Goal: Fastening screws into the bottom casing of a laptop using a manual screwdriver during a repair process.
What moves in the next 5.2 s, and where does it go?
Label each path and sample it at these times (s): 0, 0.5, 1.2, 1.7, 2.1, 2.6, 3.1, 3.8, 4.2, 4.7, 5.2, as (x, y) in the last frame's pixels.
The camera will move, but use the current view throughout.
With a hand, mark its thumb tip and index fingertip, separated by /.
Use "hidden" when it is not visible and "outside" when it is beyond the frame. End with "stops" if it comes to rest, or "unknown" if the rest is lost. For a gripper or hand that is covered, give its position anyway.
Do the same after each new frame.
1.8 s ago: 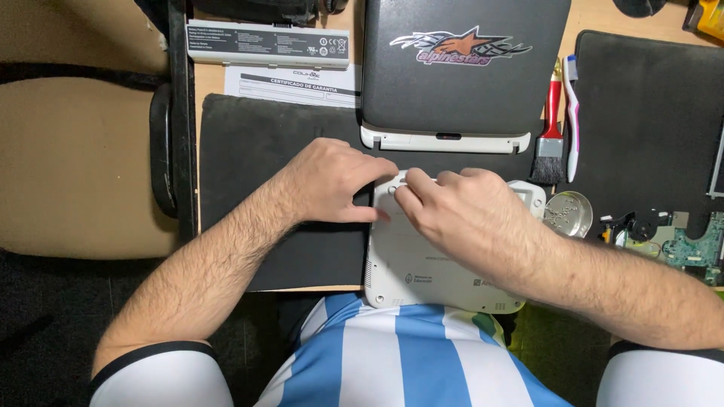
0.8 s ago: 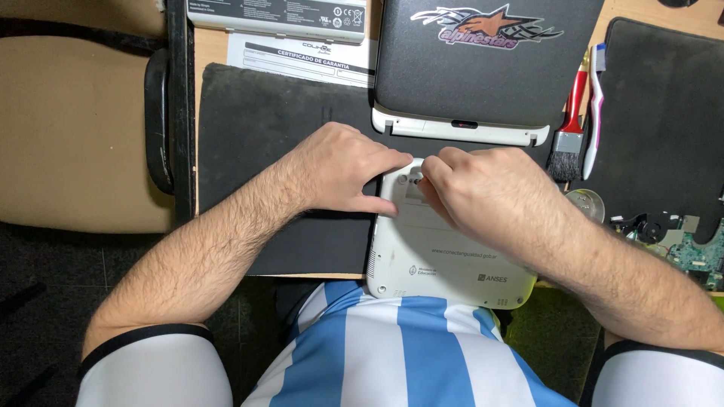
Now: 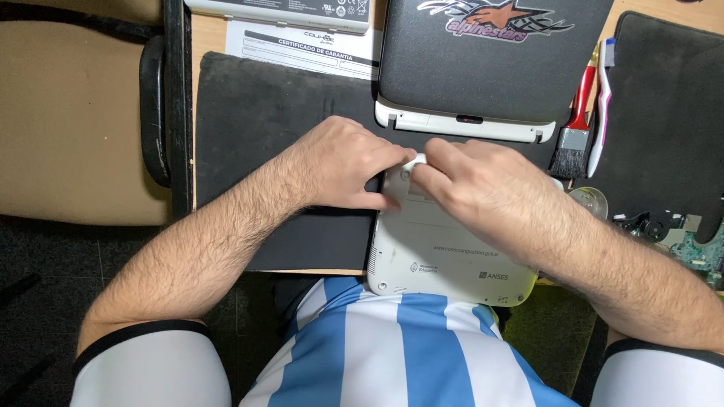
red and orange screwdriver: hidden hidden (547, 189) (609, 285) (626, 284) (586, 188) (572, 174) stops
white laptop battery: (278, 9) (278, 9) (278, 9) (278, 9) (278, 9) (278, 9) (280, 0) (275, 53) (409, 214) (422, 232) (424, 228)
left hand: (392, 202)/(409, 158) (394, 207)/(410, 156) (400, 203)/(409, 154) (424, 174)/(423, 153) (399, 152)/(413, 146) (370, 145)/(378, 128) (285, 40)/outside (269, 84)/(232, 24) (399, 207)/(412, 214) (407, 248)/(422, 248) (362, 239)/(348, 221)
right hand: (459, 180)/(436, 182) (462, 175)/(456, 192) (500, 191)/(516, 191) (564, 276)/(550, 277) (548, 269)/(537, 267) (539, 189)/(544, 175) (494, 192)/(499, 183) (490, 185)/(497, 166) (490, 235)/(476, 209) (490, 258)/(497, 220) (492, 249)/(500, 226)

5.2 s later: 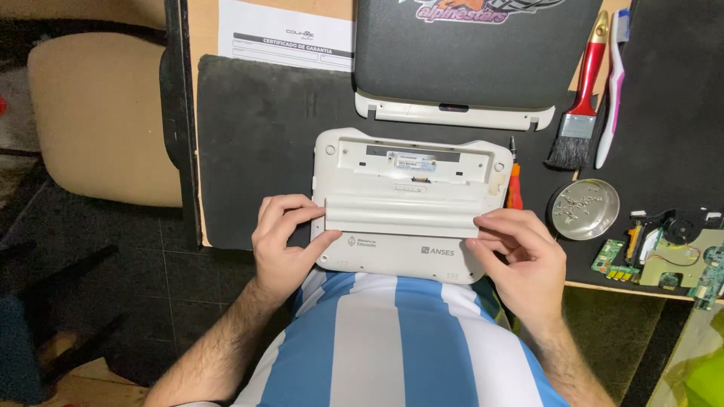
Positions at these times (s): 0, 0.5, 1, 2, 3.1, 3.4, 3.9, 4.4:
white laptop battery: (402, 218) (412, 187) (414, 164) (411, 154) (410, 146) stops
left hand: (339, 226)/(323, 209) (334, 195)/(330, 180) (334, 173)/(332, 160) (350, 171)/(349, 123) (348, 168)/(348, 127) (347, 169)/(348, 129) (309, 145)/(314, 124) (317, 204)/(309, 173)
right hand: (472, 242)/(481, 219) (481, 204)/(489, 199) (484, 189)/(491, 186) (474, 182)/(487, 145) (422, 188)/(447, 147) (418, 188)/(449, 150) (494, 188)/(512, 168) (488, 253)/(504, 213)

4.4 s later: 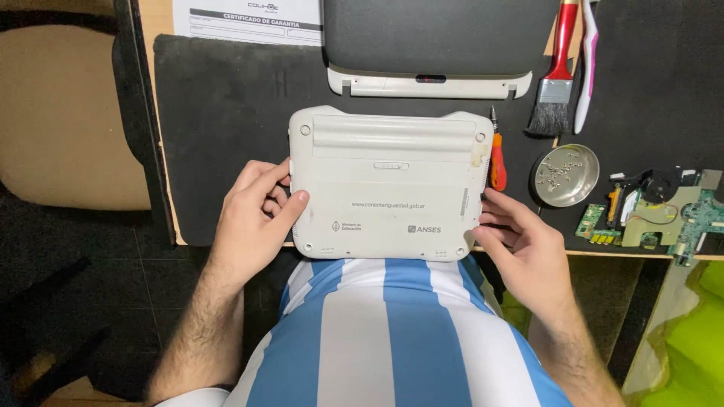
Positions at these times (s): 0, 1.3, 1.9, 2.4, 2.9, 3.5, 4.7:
white laptop: (388, 183) (376, 169) (396, 172) stops
red and orange screwdriver: (498, 153) (494, 161) (655, 207) (670, 193) (634, 186) (606, 203) (516, 228)
small silver screw: hidden hidden hidden hidden hidden (536, 198) (461, 238)
left hand: (301, 194)/(290, 163) (306, 181)/(272, 139) (315, 156)/(297, 136) (318, 177)/(296, 161) (310, 165)/(291, 152) (322, 171)/(298, 151) (459, 240)/(463, 242)
right hand: (478, 232)/(491, 191) (493, 179)/(504, 157) (713, 226)/(674, 201) (669, 186)/(698, 181) (621, 180)/(669, 176) (616, 205)/(643, 183) (523, 235)/(554, 205)

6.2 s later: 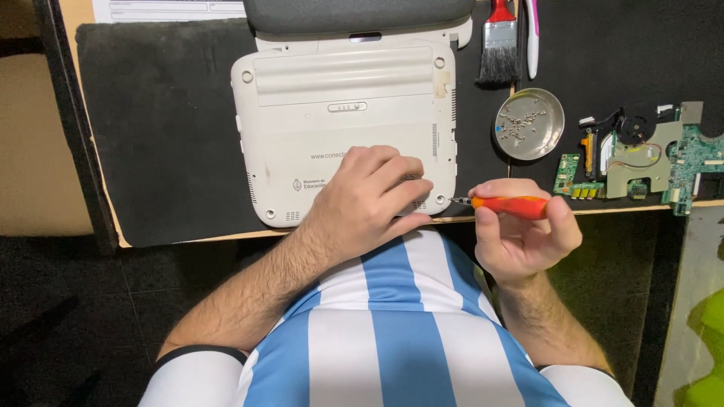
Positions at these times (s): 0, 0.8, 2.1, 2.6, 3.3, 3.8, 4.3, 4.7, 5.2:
red and orange screwdriver: (501, 205) (473, 205) (468, 204) (462, 203) stops
right hand: (480, 208)/(563, 200) (455, 204)/(506, 205) (451, 203)/(498, 203) (445, 205)/(482, 205) (446, 202)/(467, 200) (450, 202)/(479, 205) (445, 205)/(474, 206) (446, 206)/(469, 202) (448, 203)/(477, 203)

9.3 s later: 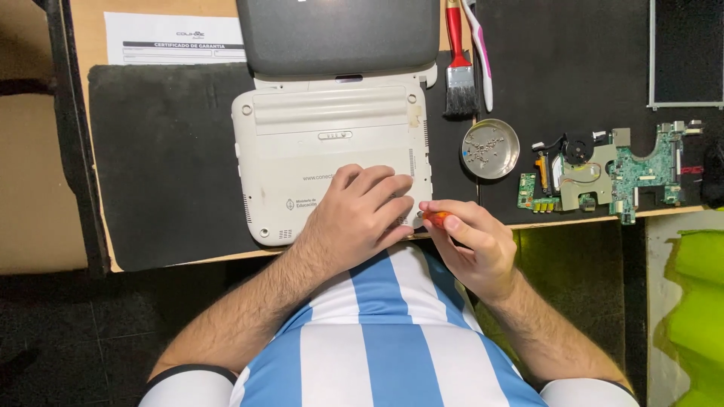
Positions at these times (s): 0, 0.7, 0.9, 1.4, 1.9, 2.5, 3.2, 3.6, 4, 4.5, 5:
red and orange screwdriver: (436, 218) (439, 215) (440, 214) (541, 160) (531, 155) (524, 159) (292, 193) (286, 184) (284, 186) (284, 194) (284, 197)
small silver screw: hidden hidden hidden hidden hidden (461, 174) (265, 244) (249, 239) (260, 227) stops
left hand: (413, 229)/(408, 202) (414, 229)/(408, 201) (415, 229)/(408, 201) (414, 229)/(411, 195) (416, 227)/(412, 201) (297, 230)/(246, 185) (302, 240)/(258, 199) (274, 232)/(264, 220) (266, 225)/(264, 224) stops
right hand: (424, 218)/(434, 214) (430, 214)/(445, 209) (429, 210)/(444, 207) (528, 159)/(576, 153) (520, 154)/(560, 148) (519, 159)/(574, 140) (292, 202)/(297, 159) (286, 192)/(297, 149) (284, 193)/(294, 154) (286, 203)/(298, 159) (285, 206)/(299, 166)

